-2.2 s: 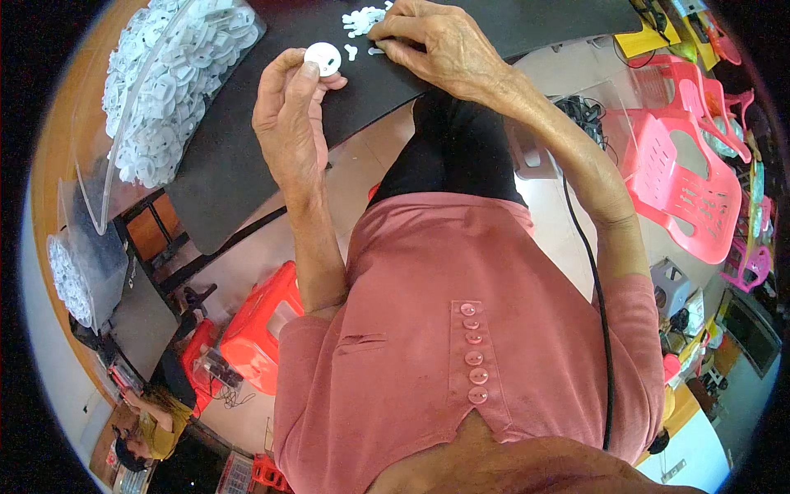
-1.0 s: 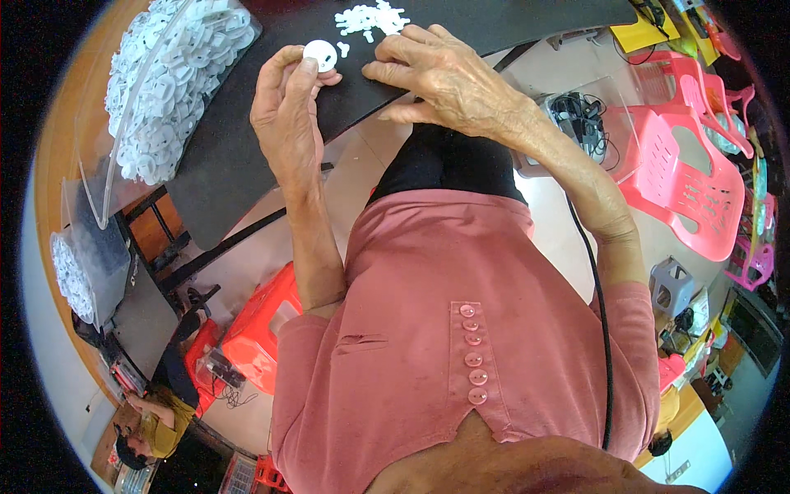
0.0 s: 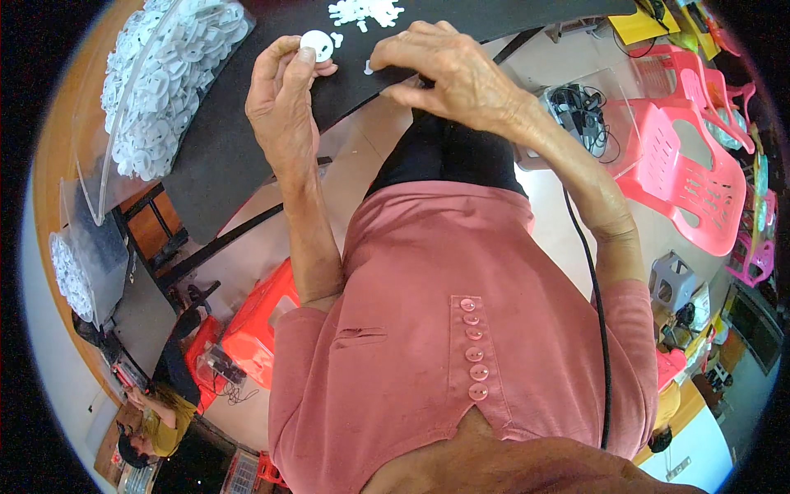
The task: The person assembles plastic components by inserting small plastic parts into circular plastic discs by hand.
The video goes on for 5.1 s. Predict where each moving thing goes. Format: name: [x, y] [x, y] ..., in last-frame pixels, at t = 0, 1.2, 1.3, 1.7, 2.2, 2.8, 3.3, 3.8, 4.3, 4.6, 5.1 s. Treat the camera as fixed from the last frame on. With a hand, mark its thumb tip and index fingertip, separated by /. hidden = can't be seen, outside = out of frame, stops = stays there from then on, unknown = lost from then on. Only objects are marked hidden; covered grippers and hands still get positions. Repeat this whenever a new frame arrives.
white slotted plastic disc: [316, 47] [322, 46] [328, 45] [348, 45] [353, 43] [354, 45] [355, 43] [355, 44] [355, 43] [358, 43] [349, 45]
small white plastic peg: [368, 68] [359, 45] [346, 43] hidden hidden hidden hidden hidden hidden hidden hidden
left hand: [303, 54]/[295, 38] [308, 59]/[299, 40] [313, 61]/[305, 38] [337, 64]/[325, 34] [351, 60]/[333, 36] [346, 60]/[335, 35] [352, 55]/[342, 33] [345, 56]/[338, 35] [348, 55]/[338, 35] [350, 53]/[340, 34] [338, 52]/[333, 36]
right hand: [395, 90]/[379, 67] [372, 48]/[369, 48] [360, 42]/[354, 42] [368, 34]/[361, 35] [365, 43]/[365, 43] [367, 45]/[370, 48] [367, 39]/[367, 45] [371, 34]/[375, 45] [368, 34]/[375, 49] [366, 38]/[367, 40] [383, 8]/[386, 22]

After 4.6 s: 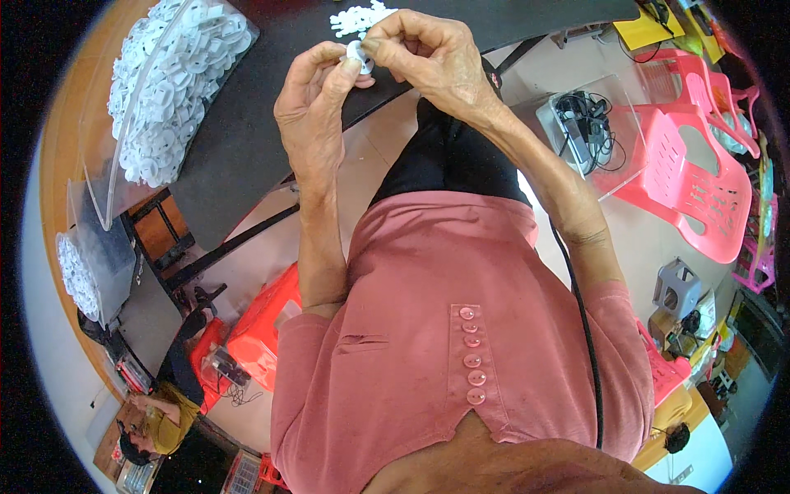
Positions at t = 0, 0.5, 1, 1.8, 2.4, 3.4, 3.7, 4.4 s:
white slotted plastic disc: hidden outside outside outside [374, 34] [374, 43] [371, 50] [312, 91]
right hand: [367, 51]/[367, 52] [382, 20]/[386, 34] [384, 16]/[388, 25] [392, 22]/[395, 26] [391, 28]/[385, 22] [392, 31]/[400, 43] [387, 36]/[404, 48] [355, 59]/[352, 44]

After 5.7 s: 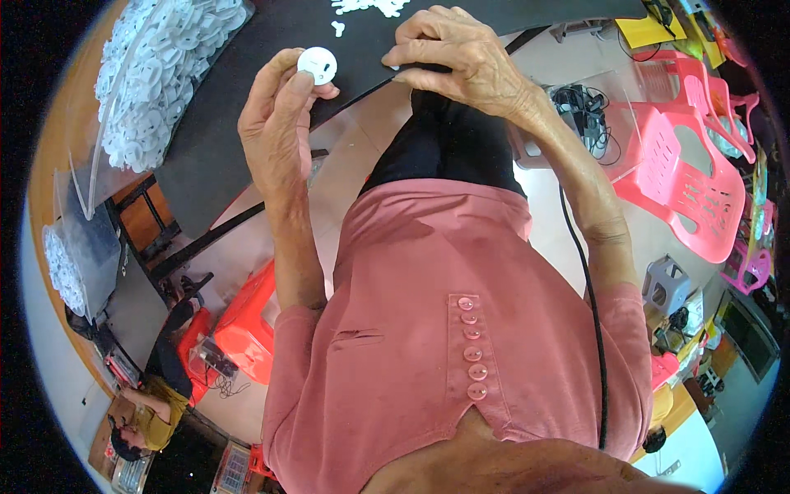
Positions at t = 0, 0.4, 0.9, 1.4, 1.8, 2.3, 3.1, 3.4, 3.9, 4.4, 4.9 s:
white slotted plastic disc: [317, 65] [318, 65] [318, 65] [319, 66] [321, 67] [354, 60] [362, 54] [363, 52] [371, 47] [374, 43] [378, 44]
small white plastic peg: [394, 65] [389, 58] [382, 50] [385, 53] [379, 53] [370, 53] hidden hidden hidden hidden hidden
right hand: [407, 71]/[396, 56] [392, 55]/[403, 47] [388, 23]/[395, 21] [398, 85]/[385, 61] [405, 76]/[398, 64] [384, 51]/[378, 50] [377, 58]/[376, 54] [385, 53]/[376, 46] [384, 53]/[378, 49] [396, 32]/[388, 42] [390, 45]/[384, 41]

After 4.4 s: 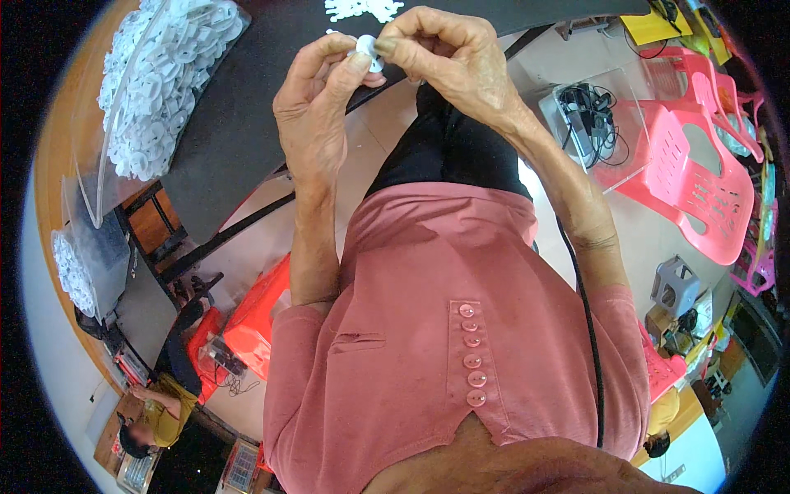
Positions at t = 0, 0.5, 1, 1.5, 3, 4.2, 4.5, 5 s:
white slotted plastic disc: [368, 52] [373, 53] [366, 52] [343, 49] hidden hidden hidden hidden
white slotted plastic disc: hidden hidden hidden hidden outside [401, 45] [415, 61] [396, 68]
left hand: [354, 68]/[349, 41] [367, 67]/[361, 43] [343, 61]/[347, 39] [305, 59]/[329, 33] [322, 68]/[320, 56] [386, 47]/[386, 29] [382, 69]/[393, 48] [369, 83]/[378, 56]
right hand: [388, 40]/[382, 50] [385, 52]/[380, 48] [386, 43]/[385, 50] [398, 32]/[392, 35] outside [421, 46]/[403, 36] [436, 58]/[420, 48] [417, 65]/[408, 58]

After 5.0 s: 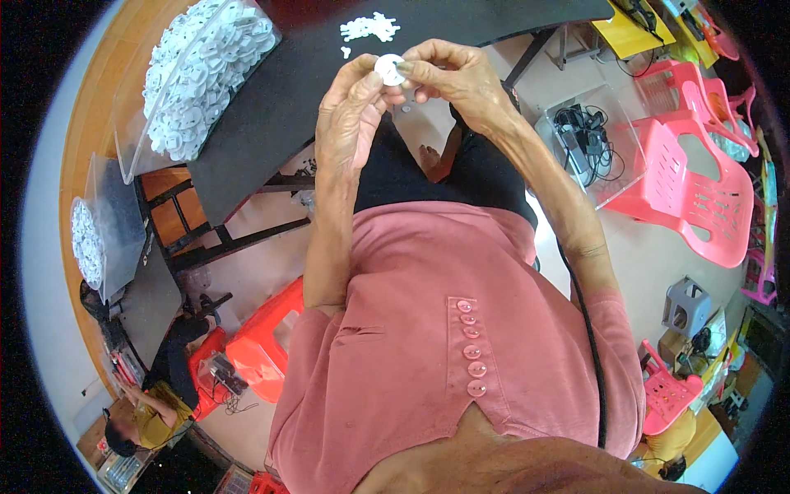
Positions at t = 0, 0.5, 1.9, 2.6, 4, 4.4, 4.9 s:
white slotted plastic disc: [390, 69] [346, 89] [346, 88] [370, 50] [385, 55] [385, 59] [390, 58]
left hand: [369, 79]/[376, 61] [329, 97]/[333, 78] [325, 95]/[331, 77] [349, 56]/[360, 39] [356, 53]/[378, 41] [360, 54]/[377, 43] [364, 53]/[382, 42]
right hand: [406, 66]/[400, 64] [358, 53]/[356, 44] [383, 80]/[377, 68] [401, 52]/[403, 47] [388, 38]/[379, 32] [394, 48]/[389, 40] [396, 46]/[388, 35]

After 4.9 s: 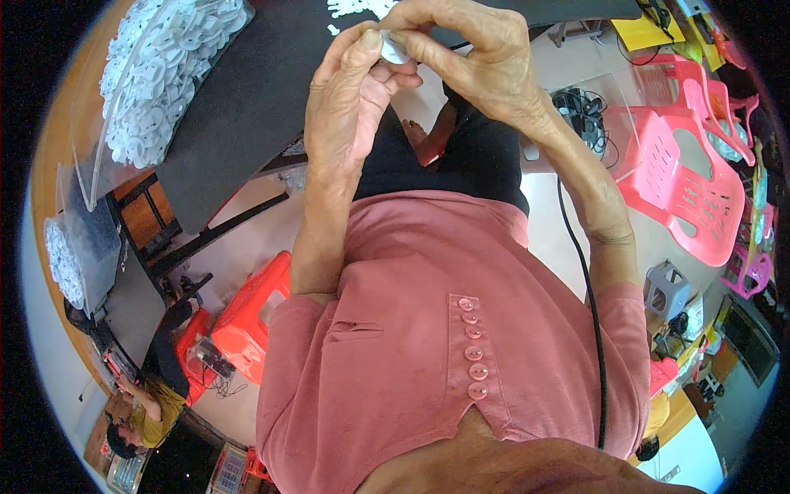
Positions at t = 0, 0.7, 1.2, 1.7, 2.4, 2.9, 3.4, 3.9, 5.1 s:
white slotted plastic disc: [394, 47] [397, 46] [391, 44] [394, 42] [398, 47] [400, 47] [401, 42] [408, 45] [413, 46]
left hand: [360, 40]/[384, 25] [361, 37]/[387, 25] [361, 40]/[384, 28] [365, 37]/[383, 23] [374, 41]/[391, 30] [374, 42]/[393, 32] [374, 37]/[394, 29] [386, 40]/[397, 29] [393, 41]/[405, 32]
right hand: [407, 40]/[400, 26] [397, 71]/[393, 25] [408, 34]/[415, 26] [415, 32]/[425, 34] [415, 32]/[423, 32] [417, 35]/[425, 44] [423, 33]/[431, 45] [426, 36]/[435, 38] [436, 40]/[435, 47]

